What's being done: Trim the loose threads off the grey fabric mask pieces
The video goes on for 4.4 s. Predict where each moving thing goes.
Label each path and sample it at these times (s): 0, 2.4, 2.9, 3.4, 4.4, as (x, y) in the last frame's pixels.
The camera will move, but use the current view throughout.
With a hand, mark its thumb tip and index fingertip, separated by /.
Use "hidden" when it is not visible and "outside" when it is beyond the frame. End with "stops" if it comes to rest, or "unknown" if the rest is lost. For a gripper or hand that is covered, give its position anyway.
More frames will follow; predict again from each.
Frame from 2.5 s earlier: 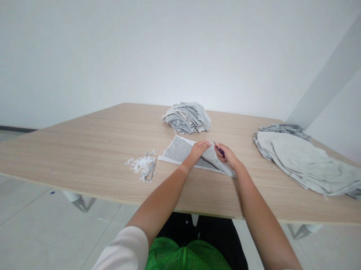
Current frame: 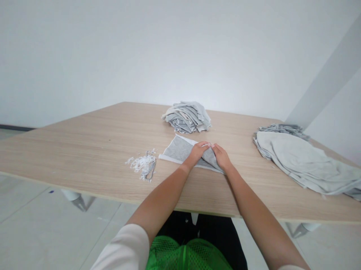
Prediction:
grey fabric piece with white trim: (195, 155) (196, 155) (205, 155) (203, 154) (203, 151)
purple thread snips: (212, 148) (218, 147) (223, 148) (228, 150) (226, 152)
left hand: (210, 145)/(211, 147) (209, 143)/(210, 145) (200, 151)/(199, 152) (197, 149)/(197, 150) (204, 151)/(204, 154)

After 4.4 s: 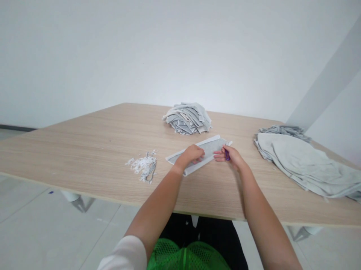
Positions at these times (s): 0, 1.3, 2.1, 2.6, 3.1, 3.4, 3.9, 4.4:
grey fabric piece with white trim: (203, 152) (206, 182) (206, 185) stops
purple thread snips: (227, 154) (228, 151) (221, 149) (222, 148) (228, 145) (221, 150) (223, 146) (224, 145)
left hand: (204, 152)/(204, 156) (203, 159)/(203, 160) (211, 149)/(213, 148) (212, 156)/(214, 150) (211, 151)/(213, 150) (212, 150)/(217, 147) (212, 149)/(212, 149) (212, 150)/(212, 147)
right hand: (222, 145)/(224, 152) (221, 154)/(229, 154) (213, 153)/(219, 155) (215, 149)/(218, 155) (219, 146)/(226, 152) (217, 150)/(223, 155) (218, 145)/(224, 151) (215, 147)/(216, 148)

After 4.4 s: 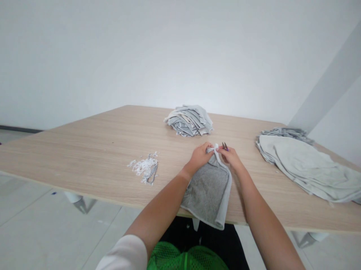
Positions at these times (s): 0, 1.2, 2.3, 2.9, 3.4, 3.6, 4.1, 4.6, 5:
purple thread snips: (226, 148) (226, 147) (228, 147) (227, 147) (220, 151) (217, 151) hidden hidden hidden
right hand: (217, 150)/(218, 150) (217, 147)/(218, 149) (218, 147)/(217, 147) (217, 147)/(217, 148) (218, 146)/(215, 149) (215, 147)/(213, 152) (215, 148)/(212, 154) stops

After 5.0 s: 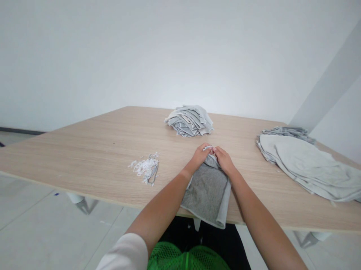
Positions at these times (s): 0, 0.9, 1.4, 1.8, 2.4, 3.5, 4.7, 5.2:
grey fabric piece with white trim: (208, 190) (208, 190) (207, 190) (207, 190) (208, 190) (205, 180) (225, 136) (226, 137)
purple thread snips: hidden hidden hidden hidden hidden (249, 137) (313, 82) (314, 68)
left hand: (212, 149)/(212, 152) (212, 149)/(211, 152) (211, 149)/(210, 153) (212, 149)/(211, 152) (212, 148)/(212, 149) (213, 149)/(212, 145) (212, 107)/(215, 106) (211, 111)/(210, 101)

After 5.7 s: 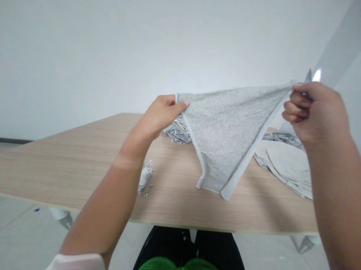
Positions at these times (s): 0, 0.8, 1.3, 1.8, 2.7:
grey fabric piece with white trim: (226, 132) (220, 130) (212, 181) (211, 193) (209, 189)
purple thread snips: (311, 79) (296, 89) (266, 177) (247, 170) (231, 164)
left hand: (189, 101)/(183, 110) (194, 101)/(192, 105) (177, 188)/(188, 191) (196, 177)/(191, 181) (200, 165)/(195, 166)
right hand: (292, 93)/(314, 98) (278, 97)/(289, 97) (259, 185)/(257, 182) unknown

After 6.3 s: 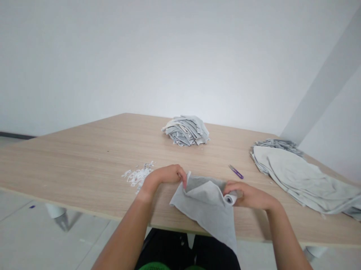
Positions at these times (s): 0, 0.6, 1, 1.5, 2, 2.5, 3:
grey fabric piece with white trim: (208, 204) (208, 206) (206, 206) (208, 205) (207, 202) (195, 180) (126, 147)
left hand: (181, 181)/(186, 186) (189, 176)/(188, 175) (189, 174)/(188, 173) (187, 173)/(186, 173) (186, 172)/(186, 172) (185, 152)/(185, 154) (123, 143)/(122, 142)
right hand: (231, 207)/(225, 200) (217, 205)/(214, 208) (215, 204)/(211, 207) (231, 190)/(236, 191) (227, 186)/(226, 178) (222, 180)/(220, 180) (221, 182)/(219, 183)

